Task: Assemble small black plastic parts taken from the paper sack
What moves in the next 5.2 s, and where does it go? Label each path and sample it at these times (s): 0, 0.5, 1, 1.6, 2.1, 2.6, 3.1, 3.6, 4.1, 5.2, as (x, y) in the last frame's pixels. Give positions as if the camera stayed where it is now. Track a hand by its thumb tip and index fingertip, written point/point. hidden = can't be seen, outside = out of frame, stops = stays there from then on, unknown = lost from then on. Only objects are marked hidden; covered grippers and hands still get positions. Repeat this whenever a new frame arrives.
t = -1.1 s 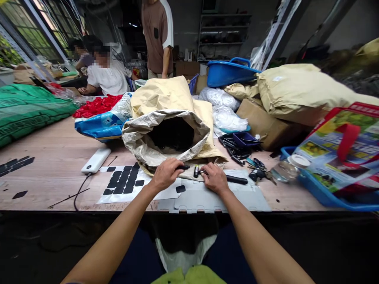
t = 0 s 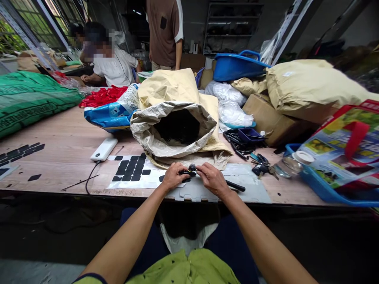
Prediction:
small black-handled hammer: (218, 179) (221, 180) (225, 173) (223, 170) (224, 171) (224, 171) (223, 171) (224, 171) (224, 171) (218, 180)
slim black plastic part: (187, 173) (187, 173) (187, 173) (188, 174) (193, 220) hidden hidden hidden hidden hidden
slim black plastic part: hidden hidden hidden hidden hidden hidden hidden (183, 154) (188, 171) (188, 174)
left hand: (189, 175)/(190, 171) (189, 175)/(189, 172) (189, 174)/(188, 172) (190, 176)/(189, 173) (194, 224)/(193, 220) (194, 182)/(196, 184) unknown
right hand: (199, 171)/(194, 168) (200, 170)/(196, 166) (207, 165)/(203, 162) (207, 166)/(205, 164) (207, 166)/(206, 164) (207, 167)/(206, 165) (207, 167)/(206, 165) (207, 167)/(206, 165) (207, 167)/(207, 165) (199, 170)/(195, 166)

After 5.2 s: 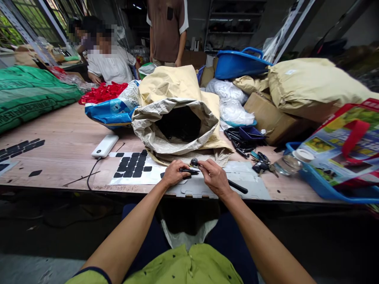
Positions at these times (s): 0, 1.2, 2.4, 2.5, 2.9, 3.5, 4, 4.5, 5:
small black-handled hammer: (220, 177) (225, 168) (226, 168) (226, 168) (227, 168) (226, 167) (226, 168) (226, 168) (223, 171)
left hand: (190, 174)/(190, 170) (192, 174)/(192, 171) (197, 144)/(197, 147) (191, 137)/(191, 138) (189, 143)/(187, 142) (192, 172)/(192, 166) stops
right hand: (201, 167)/(196, 163) (209, 164)/(208, 162) (209, 164)/(209, 162) (210, 164)/(209, 162) (210, 164)/(209, 162) (210, 164)/(210, 162) (210, 164)/(210, 163) (210, 163)/(209, 162) (206, 164)/(202, 161)

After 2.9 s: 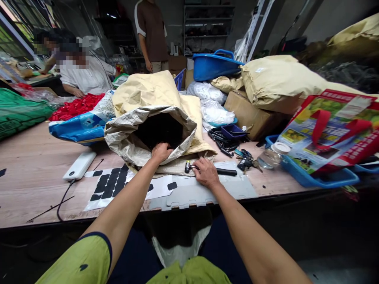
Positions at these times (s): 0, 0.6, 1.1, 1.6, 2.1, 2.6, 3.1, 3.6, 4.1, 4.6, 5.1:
small black-handled hammer: (211, 170) (210, 169) (211, 169) (211, 170) (206, 175) (204, 179) (209, 173) stops
slim black plastic part: hidden (175, 177) (174, 178) (174, 178) (173, 177) (174, 177) (174, 177) (174, 177) (190, 236) hidden hidden
left hand: (172, 149)/(170, 148) (177, 180)/(176, 173) (176, 179)/(175, 176) (176, 180)/(175, 176) (176, 179)/(175, 176) (176, 179)/(176, 176) (176, 180)/(175, 176) (176, 180)/(175, 175) (192, 240)/(194, 235) (184, 229)/(186, 222) (173, 144)/(173, 144)
right hand: (194, 168)/(194, 166) (195, 168)/(194, 166) (195, 168)/(194, 167) (195, 168)/(194, 166) (189, 170)/(184, 167) (184, 174)/(179, 171) (191, 167)/(188, 165) (192, 168)/(191, 166) stops

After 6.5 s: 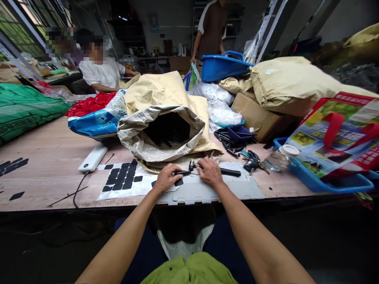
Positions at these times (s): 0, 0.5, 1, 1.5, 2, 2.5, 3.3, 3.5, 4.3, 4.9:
small black-handled hammer: (215, 170) (212, 172) (207, 178) (215, 170) stops
right hand: (198, 167)/(198, 165) (194, 167)/(190, 163) (188, 171)/(184, 167) (197, 164)/(194, 161) (198, 166)/(197, 164) stops

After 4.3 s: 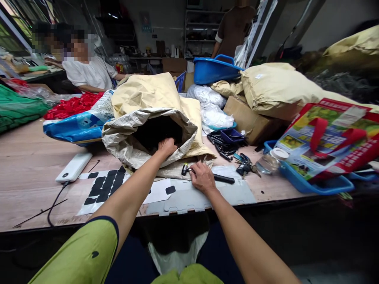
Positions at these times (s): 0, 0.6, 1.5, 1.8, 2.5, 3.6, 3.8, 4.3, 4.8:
small black-handled hammer: (208, 175) (208, 175) (204, 181) (201, 184) (207, 186) (209, 176) stops
slim black plastic part: hidden (176, 171) (172, 180) (172, 181) (173, 181) (180, 198) (192, 254) hidden hidden
left hand: (176, 146)/(175, 144) (173, 173)/(173, 170) (173, 183)/(173, 179) (173, 184)/(172, 179) (172, 184)/(172, 179) (181, 204)/(182, 198) (192, 258)/(193, 247) (184, 236)/(185, 228) (172, 156)/(173, 156)
right hand: (191, 172)/(191, 169) (191, 172)/(191, 169) (186, 172)/(182, 167) (181, 175)/(177, 170) (186, 176)/(182, 171) (192, 171)/(191, 168) stops

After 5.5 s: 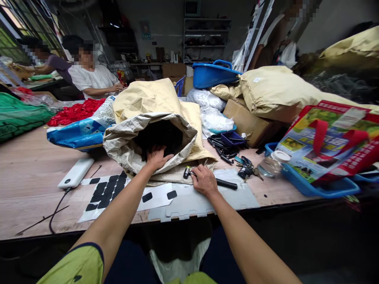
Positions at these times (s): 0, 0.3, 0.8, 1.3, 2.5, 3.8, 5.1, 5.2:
small black-handled hammer: (211, 180) (211, 180) (211, 180) (211, 180) (204, 202) (212, 185) stops
slim black plastic part: hidden hidden (173, 183) (174, 187) (174, 187) (185, 211) hidden hidden
left hand: (172, 154)/(167, 148) (168, 155)/(167, 155) (181, 183)/(181, 175) (176, 190)/(174, 185) (176, 193)/(174, 187) (183, 215)/(185, 212) unknown
right hand: (193, 176)/(193, 172) (193, 176)/(193, 172) (193, 175)/(193, 172) (193, 175)/(192, 172) (181, 187)/(178, 182) (193, 177)/(193, 174) stops

